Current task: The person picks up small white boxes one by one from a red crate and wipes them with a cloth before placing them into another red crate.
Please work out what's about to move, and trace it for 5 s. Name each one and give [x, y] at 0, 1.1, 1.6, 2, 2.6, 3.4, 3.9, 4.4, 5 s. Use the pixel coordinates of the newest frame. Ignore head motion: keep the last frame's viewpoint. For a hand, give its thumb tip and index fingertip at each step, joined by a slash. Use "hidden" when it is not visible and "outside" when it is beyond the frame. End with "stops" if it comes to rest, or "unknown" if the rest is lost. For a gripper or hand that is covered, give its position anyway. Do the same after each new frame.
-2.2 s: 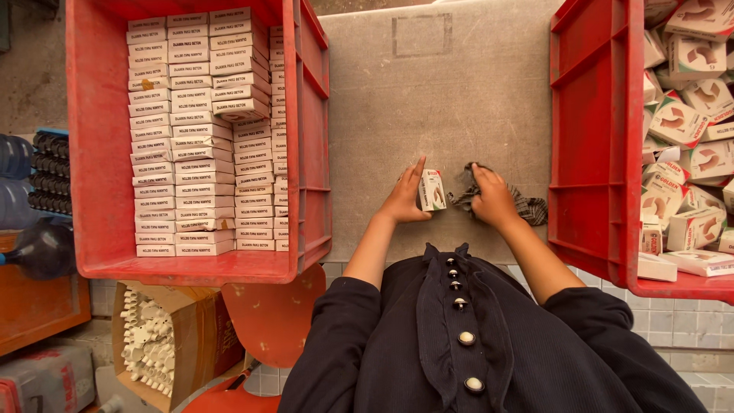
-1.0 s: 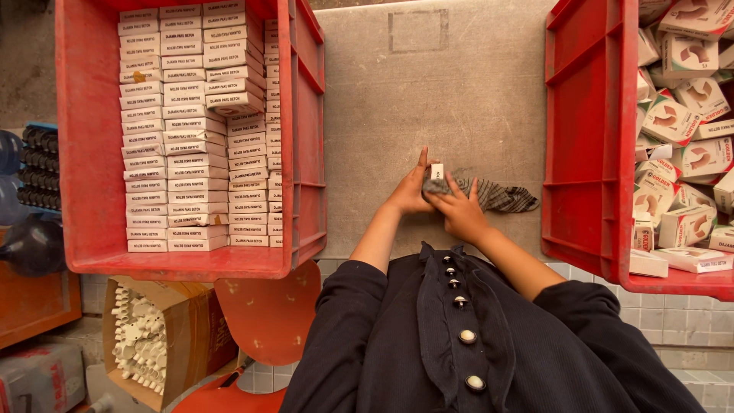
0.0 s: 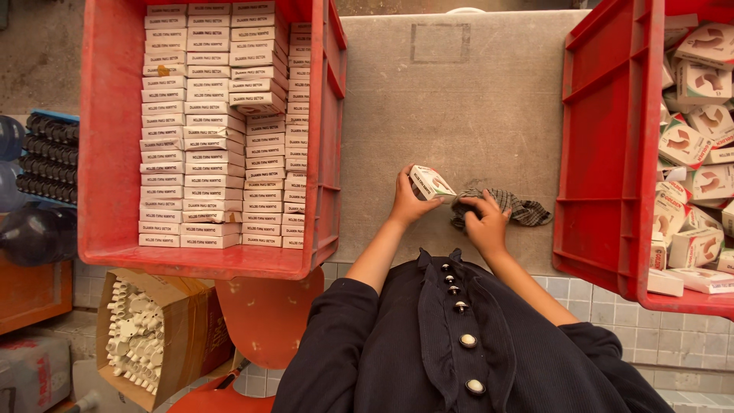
dark checkered cloth: [505, 209] [381, 197] stops
small white printed box: [431, 185] [342, 161] [221, 122] [231, 115] [226, 117] hidden hidden hidden hidden
left hand: [452, 206]/[416, 163] [363, 212]/[299, 160] [215, 111]/[199, 123] [219, 107]/[226, 125] [243, 123]/[252, 128] [262, 148]/[231, 88] [275, 113]/[263, 46] [642, 157]/[668, 90] outside/[678, 150]
right hand: [469, 217]/[458, 202] [397, 161]/[373, 150] [225, 98]/[259, 103] [232, 81]/[258, 87] [212, 107]/[233, 71] [267, 152]/[243, 99] [313, 94]/[291, 58] [708, 118]/[721, 98] [671, 164]/[667, 169]

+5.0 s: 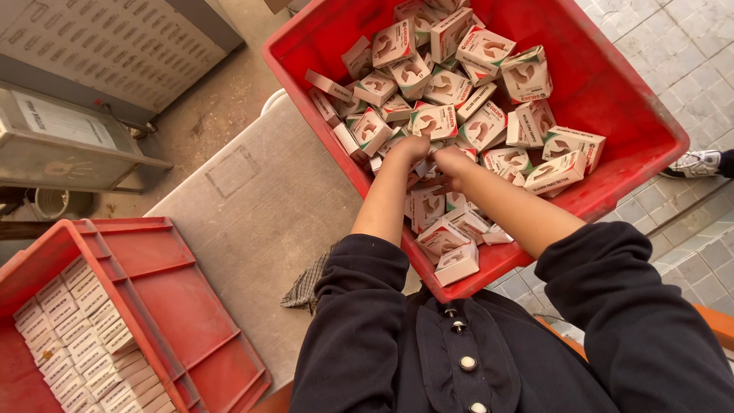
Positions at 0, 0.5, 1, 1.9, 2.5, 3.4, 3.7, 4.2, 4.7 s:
dark checkered cloth: [310, 283] [310, 283] [310, 283] [322, 285] [336, 274] [340, 273] [336, 270] [328, 270] [325, 270]
small white printed box: hidden [432, 169] [424, 147] [271, 350] [286, 317] [289, 311] [293, 313] [290, 316] [289, 318]
left hand: [435, 134]/[419, 142] [454, 139]/[435, 164] [413, 150]/[407, 129] [294, 372]/[258, 329] [303, 340]/[269, 292] stops
right hand: [416, 160]/[432, 152] [430, 155]/[430, 152] [438, 121]/[430, 114] [289, 343]/[267, 329] [319, 322]/[299, 319] [323, 319]/[300, 319] [318, 306]/[294, 305] [302, 309]/[283, 308] [302, 313]/[282, 312]

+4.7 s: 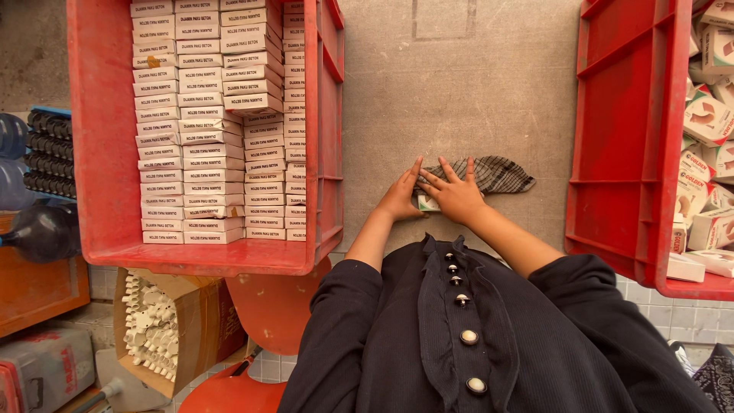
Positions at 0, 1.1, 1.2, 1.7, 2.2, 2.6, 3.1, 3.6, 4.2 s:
dark checkered cloth: [479, 177] [486, 176] [484, 177] [476, 172] [480, 177] [516, 163] [493, 172] stops
small white printed box: [429, 195] [438, 193] [436, 194] [429, 195] [437, 195] [445, 188] [444, 185] [443, 185] [438, 189]
left hand: [431, 224]/[425, 156] [446, 224]/[428, 150] [446, 223]/[424, 150] [446, 224]/[416, 151] [451, 225]/[427, 153] [443, 218]/[441, 155] [443, 215]/[440, 155] [443, 219]/[439, 155] [448, 220]/[434, 156]
right hand: [440, 200]/[417, 186] [466, 196]/[432, 172] [467, 205]/[428, 187] [451, 195]/[416, 178] [457, 194]/[424, 173] [485, 175]/[464, 167] [484, 209]/[448, 193] [480, 216]/[450, 187] [461, 198]/[429, 183]

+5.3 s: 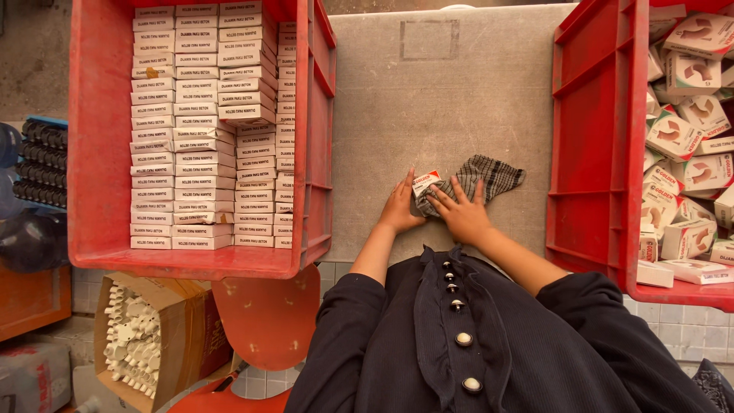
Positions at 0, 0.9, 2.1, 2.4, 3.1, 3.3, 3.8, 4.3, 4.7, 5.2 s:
small white printed box: [428, 192] [424, 198] [439, 187] [445, 191] [444, 184] [445, 183] [447, 185] [433, 197] stops
left hand: [430, 226]/[416, 166] [430, 227]/[413, 165] [450, 220]/[436, 153] [456, 220]/[439, 148] [452, 219]/[442, 149] [450, 217]/[444, 150] [460, 216]/[445, 148] [435, 229]/[433, 167] [434, 230]/[423, 166] [435, 230]/[420, 164]
right hand: [449, 218]/[426, 200] [435, 202]/[418, 181] [466, 226]/[433, 213] [465, 198]/[432, 178] [465, 209]/[435, 188] [468, 214]/[436, 199] [470, 226]/[441, 215] [467, 228]/[441, 202] [449, 220]/[423, 195] [449, 222]/[441, 182]

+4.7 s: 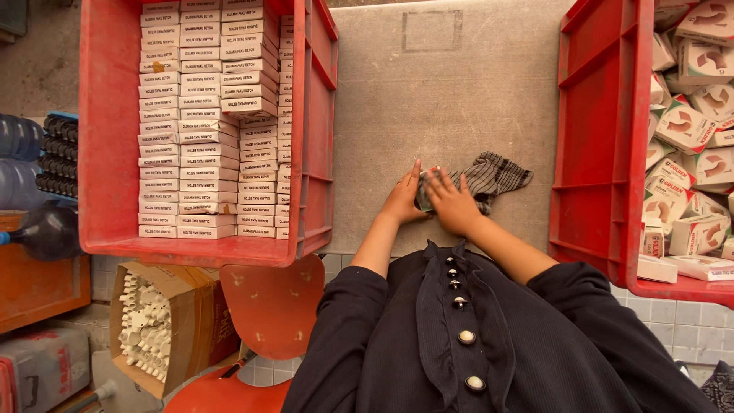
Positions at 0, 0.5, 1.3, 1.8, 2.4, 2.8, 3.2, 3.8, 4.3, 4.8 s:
dark checkered cloth: [482, 181] [480, 179] [491, 198] stops
small white printed box: [427, 192] [430, 189] [383, 141] [233, 122] [241, 120] [242, 118] [237, 116] [231, 118] stops
left hand: [433, 222]/[421, 158] [433, 221]/[418, 155] [384, 204]/[318, 134] [206, 115]/[206, 126] [207, 104]/[219, 126] [193, 107]/[222, 132] [177, 100]/[211, 120] [264, 43]/[264, 36] outside/[710, 88] outside/[676, 98]
right hand: [448, 212]/[422, 186] [449, 214]/[440, 174] [406, 138]/[386, 145] [214, 122]/[220, 114] [210, 81]/[257, 93] [214, 104]/[264, 109] [203, 100]/[259, 107] [361, 46]/[356, 44] outside [716, 130]/[718, 139]

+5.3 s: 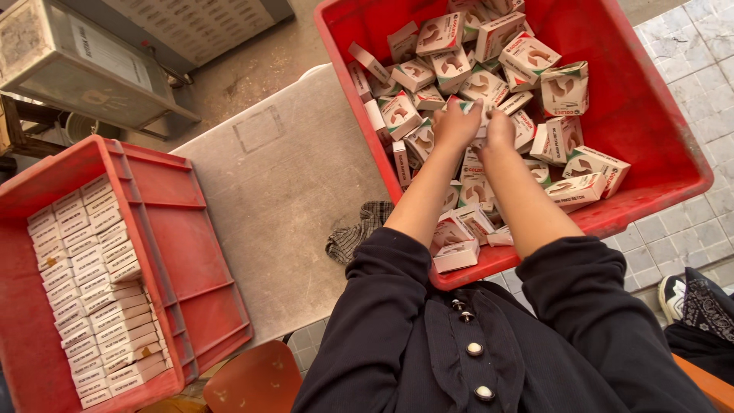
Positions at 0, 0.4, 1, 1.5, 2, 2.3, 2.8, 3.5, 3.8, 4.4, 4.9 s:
dark checkered cloth: [357, 234] [357, 234] [357, 234] [360, 244] [346, 245] [342, 244] [341, 243] [337, 246] stops
small white printed box: [473, 118] [391, 112] [279, 277] stops
left hand: [491, 95]/[459, 99] [375, 141]/[361, 117] [296, 294]/[284, 282] [290, 306]/[275, 254] [297, 302]/[278, 251] [301, 302]/[279, 251] [295, 303]/[273, 250] stops
right hand: [483, 107]/[494, 114] [424, 118]/[437, 87] [268, 261]/[280, 247] [327, 284]/[314, 265] [322, 289]/[297, 283] [313, 273]/[283, 261] [307, 278]/[282, 266] [321, 290]/[300, 291] [305, 281]/[284, 269] [325, 290]/[297, 289] [306, 282]/[284, 276]

